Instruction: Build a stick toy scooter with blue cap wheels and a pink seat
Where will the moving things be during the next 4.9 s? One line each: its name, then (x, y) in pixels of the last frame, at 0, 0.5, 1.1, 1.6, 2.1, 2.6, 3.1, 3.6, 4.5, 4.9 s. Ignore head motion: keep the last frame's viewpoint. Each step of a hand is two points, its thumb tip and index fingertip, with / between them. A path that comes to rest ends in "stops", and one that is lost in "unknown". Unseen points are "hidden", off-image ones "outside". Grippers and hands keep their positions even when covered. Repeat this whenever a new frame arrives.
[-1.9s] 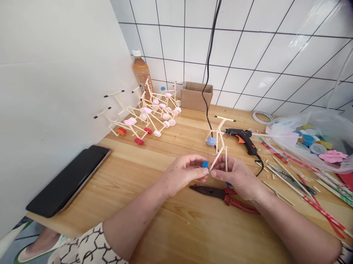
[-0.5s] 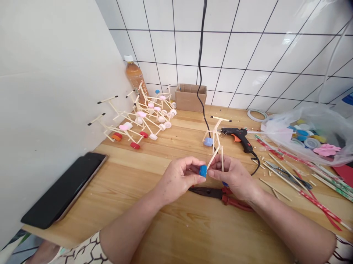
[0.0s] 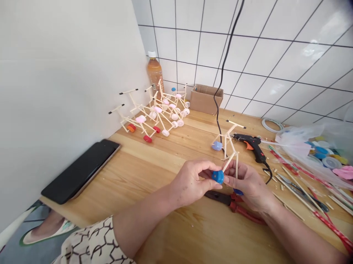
wooden stick scooter frame with blue wheels: (232, 148) (230, 149) (229, 149) (231, 149) (233, 148) (229, 148) (228, 146) (229, 147) (226, 142) (227, 140)
bright blue bottle cap: (218, 177) (220, 179) (220, 176) (213, 166) (203, 172) (200, 170) (201, 171) (202, 171) (206, 163) (209, 164)
left hand: (224, 188)/(224, 173) (226, 192)/(228, 176) (225, 187)/(226, 173) (220, 173)/(218, 165) (223, 178)/(215, 180) (218, 173)/(212, 178) (219, 174)/(212, 179) (221, 174)/(214, 178) (207, 161)/(213, 158) (211, 160)/(213, 162)
right hand: (222, 179)/(223, 173) (224, 181)/(224, 174) (223, 179)/(223, 173) (226, 169)/(223, 171) (226, 168)/(222, 171) (223, 179)/(219, 166) (228, 182)/(225, 162) (225, 184)/(219, 178) (227, 178)/(218, 172) (223, 174)/(215, 169)

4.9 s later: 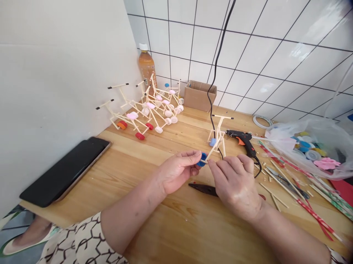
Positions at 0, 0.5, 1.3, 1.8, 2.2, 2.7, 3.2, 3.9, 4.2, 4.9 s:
wooden stick scooter frame with blue wheels: (220, 136) (219, 135) (220, 135) (218, 135) (218, 135) (218, 135) (217, 135) (220, 144) (220, 143) (213, 145)
bright blue bottle cap: (202, 159) (201, 157) (201, 158) (204, 157) (204, 157) (206, 160) (204, 158) (203, 162) (203, 164) (200, 170)
left hand: (204, 155)/(206, 157) (201, 155)/(205, 155) (204, 158)/(206, 154) (210, 160)/(208, 157) (210, 161)/(208, 156) (210, 166)/(209, 156) (211, 164)/(209, 157) (207, 169)/(208, 161) (207, 170)/(208, 162) (202, 178)/(206, 168)
right hand: (216, 169)/(209, 164) (213, 167)/(207, 168) (214, 167)/(209, 173) (214, 166)/(209, 165) (215, 167)/(208, 166) (216, 167)/(209, 167) (215, 167)/(208, 166) (220, 157)/(224, 149) (218, 158)/(219, 149) (216, 160)/(215, 152)

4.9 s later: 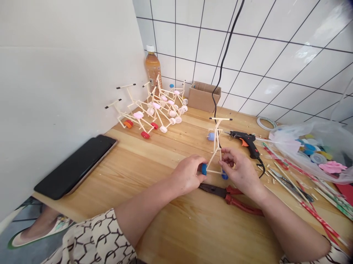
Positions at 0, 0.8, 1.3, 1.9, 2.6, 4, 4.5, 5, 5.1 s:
wooden stick scooter frame with blue wheels: (217, 145) (219, 143) (223, 138) stops
bright blue bottle cap: (204, 169) (205, 166) (208, 159) stops
left hand: (206, 177)/(209, 167) (210, 176)/(210, 164) (212, 167)/(213, 157) (214, 169)/(212, 163) (214, 165)/(216, 161) (213, 160)/(213, 160) (212, 167)/(213, 160) stops
right hand: (220, 160)/(219, 153) (220, 170)/(213, 172) (224, 168)/(216, 168) (223, 167)/(217, 169) (223, 166)/(217, 167) (220, 167)/(217, 174) (222, 168)/(217, 172) stops

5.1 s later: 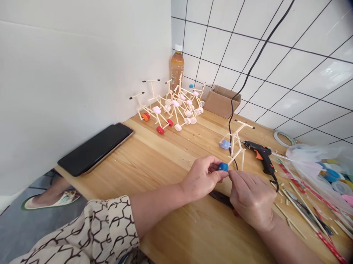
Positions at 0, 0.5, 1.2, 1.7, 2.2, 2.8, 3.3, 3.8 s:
wooden stick scooter frame with blue wheels: (239, 146) (237, 144) (232, 150) (229, 150) (228, 151) (231, 150) (230, 148) (235, 149)
bright blue bottle cap: (223, 168) (224, 167) (216, 173) (214, 175) (214, 175) (215, 172) (216, 171) (214, 161)
left hand: (228, 175)/(227, 169) (228, 174)/(228, 171) (214, 179)/(219, 172) (215, 183)/(219, 173) (217, 186)/(218, 173) (219, 180)/(221, 173) (219, 177)/(218, 173) (218, 165)/(221, 158)
right hand: (237, 177)/(229, 178) (238, 177)/(230, 176) (233, 180)/(225, 184) (234, 176)/(228, 176) (237, 172)/(237, 170) (229, 179)/(225, 184) stops

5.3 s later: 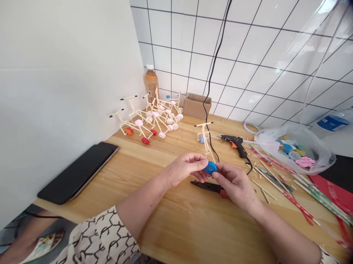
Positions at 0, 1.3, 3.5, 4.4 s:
bright blue bottle cap: (210, 169) (217, 179) (218, 199) (218, 200)
left hand: (212, 163)/(209, 168) (222, 189)/(224, 178) (226, 218)/(227, 203) (225, 217)/(227, 203)
right hand: (212, 173)/(209, 175) (221, 182)/(217, 187) (291, 148)/(291, 146) (297, 155)/(300, 155)

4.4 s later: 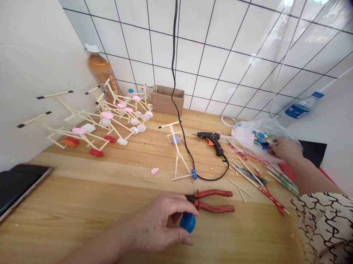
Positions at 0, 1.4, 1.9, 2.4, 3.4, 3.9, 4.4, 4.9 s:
bright blue bottle cap: (188, 222) (187, 223) (188, 225) (190, 234) (196, 233) stops
darker blue bottle cap: hidden hidden hidden (256, 140) (200, 198) (190, 209) (190, 211) (187, 201)
left hand: (195, 245)/(199, 221) (195, 250)/(200, 222) (195, 253)/(200, 224) outside/(202, 235) (199, 220)/(192, 202) (199, 223)/(195, 205) (197, 223)/(194, 207) (191, 212)/(197, 196)
right hand: (270, 145)/(272, 144) (264, 146)/(265, 146) (266, 147)/(267, 149) (258, 138)/(256, 142) (207, 200)/(204, 201) (197, 205)/(190, 204) (195, 213)/(191, 215) (197, 205)/(191, 208)

